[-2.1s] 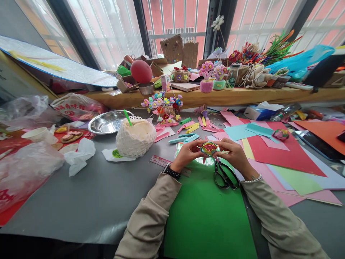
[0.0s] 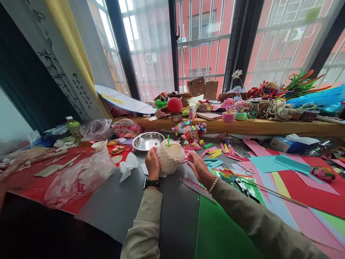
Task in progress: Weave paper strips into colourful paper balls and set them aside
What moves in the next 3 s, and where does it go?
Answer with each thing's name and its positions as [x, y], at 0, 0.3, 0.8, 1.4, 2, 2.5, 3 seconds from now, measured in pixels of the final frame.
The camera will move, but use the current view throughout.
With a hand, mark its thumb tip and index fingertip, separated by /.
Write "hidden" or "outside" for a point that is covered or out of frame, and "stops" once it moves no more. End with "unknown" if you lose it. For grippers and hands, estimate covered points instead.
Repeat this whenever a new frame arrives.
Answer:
coconut in white foam net with green straw: [170, 157] [169, 157] [164, 153] [165, 154] [189, 149] [203, 150] [209, 148]
clear plastic wrapper with green label: hidden hidden hidden hidden [171, 166] [182, 161] [159, 153]
left hand: [151, 151]/[156, 148] [154, 152]/[159, 153] [147, 151]/[156, 146] [148, 152]/[161, 146] [164, 148]/[173, 146] [179, 159]/[179, 158] [155, 151]/[155, 151]
right hand: [190, 151]/[186, 153] [190, 151]/[177, 152] [183, 147]/[175, 143] [174, 156]/[178, 143] [206, 148]/[190, 146] [220, 152]/[201, 146] [225, 152]/[209, 145]

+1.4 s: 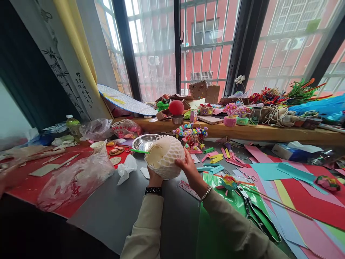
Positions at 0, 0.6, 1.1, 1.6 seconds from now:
coconut in white foam net with green straw: [166, 157] [191, 153] [205, 154] [211, 152]
clear plastic wrapper with green label: hidden [172, 170] [184, 165] [160, 156]
left hand: [149, 154]/[162, 148] [166, 150]/[175, 149] [181, 162]/[180, 162] [156, 154]/[156, 153]
right hand: [176, 160]/[180, 146] [209, 152]/[192, 150] [223, 157]/[203, 150] [228, 158]/[211, 149]

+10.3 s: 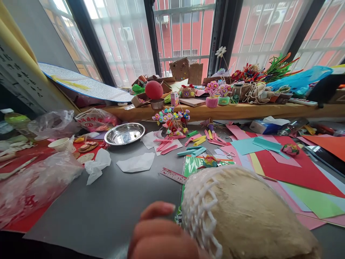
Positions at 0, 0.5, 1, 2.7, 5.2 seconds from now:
coconut in white foam net with green straw: hidden [237, 223] [214, 214] [186, 176] [149, 144]
clear plastic wrapper with green label: hidden hidden hidden [185, 225] [154, 203]

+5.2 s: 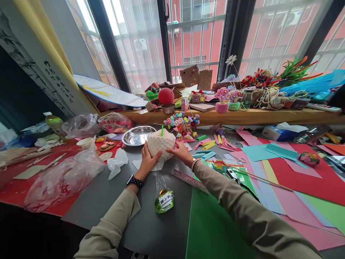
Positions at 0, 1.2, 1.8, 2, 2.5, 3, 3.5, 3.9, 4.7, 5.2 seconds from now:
multicoloured woven paper ball: [219, 167] [219, 167] [219, 167] [219, 167] [217, 164] [218, 160] [219, 159] [220, 152] [212, 153] [215, 156]
clear plastic wrapper with green label: [164, 201] [148, 191] [125, 181] [117, 177] stops
left hand: [161, 151]/[146, 141] [141, 193]/[149, 189] [131, 174]/[134, 166] [179, 170]/[180, 163] [221, 170]/[216, 155] [218, 167]/[217, 154] [219, 167]/[214, 150] [222, 169]/[210, 145] [219, 161]/[215, 157] [219, 161]/[216, 161]

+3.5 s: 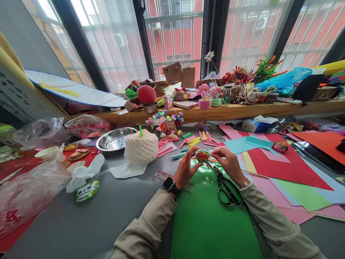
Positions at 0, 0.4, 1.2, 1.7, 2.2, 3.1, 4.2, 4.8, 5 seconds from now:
multicoloured woven paper ball: [203, 157] [204, 150] [196, 152] [199, 154] [200, 156] [200, 158] [202, 167] [204, 178] [204, 179]
left hand: [203, 165]/[198, 148] [206, 166]/[194, 144] [202, 159]/[199, 155] [203, 159]/[201, 159] [202, 161]/[201, 153] [203, 164]/[204, 159] [204, 164]/[203, 164] stops
right hand: [212, 154]/[212, 155] [212, 154]/[213, 155] [210, 157]/[209, 159] [207, 163]/[205, 158] [209, 159]/[208, 155] [206, 163]/[205, 157] [207, 167]/[204, 164] stops

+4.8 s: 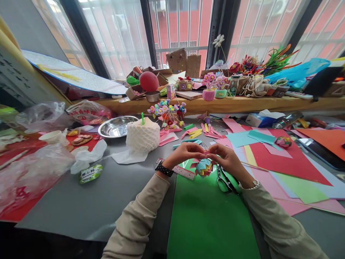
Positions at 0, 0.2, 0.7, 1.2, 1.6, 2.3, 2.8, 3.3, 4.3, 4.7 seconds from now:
multicoloured woven paper ball: [204, 167] [204, 168] [204, 171] [204, 164] [206, 157] [207, 162] [207, 171] [209, 173] [209, 155] [207, 156]
left hand: [207, 157]/[205, 155] [206, 158]/[205, 156] [206, 160]/[204, 159] [205, 156]/[205, 156] [211, 164]/[209, 151] [203, 148]/[206, 153] [204, 164]/[205, 162] [206, 165]/[206, 162] [212, 161]/[209, 147] [212, 161]/[209, 151]
right hand: [207, 156]/[208, 155] [207, 156]/[207, 155] [206, 159]/[206, 157] [207, 155]/[207, 154] [211, 150]/[211, 149] [210, 153]/[210, 153] [207, 161]/[206, 160] [207, 161]/[207, 160] [213, 149]/[214, 148] [212, 150]/[211, 143]

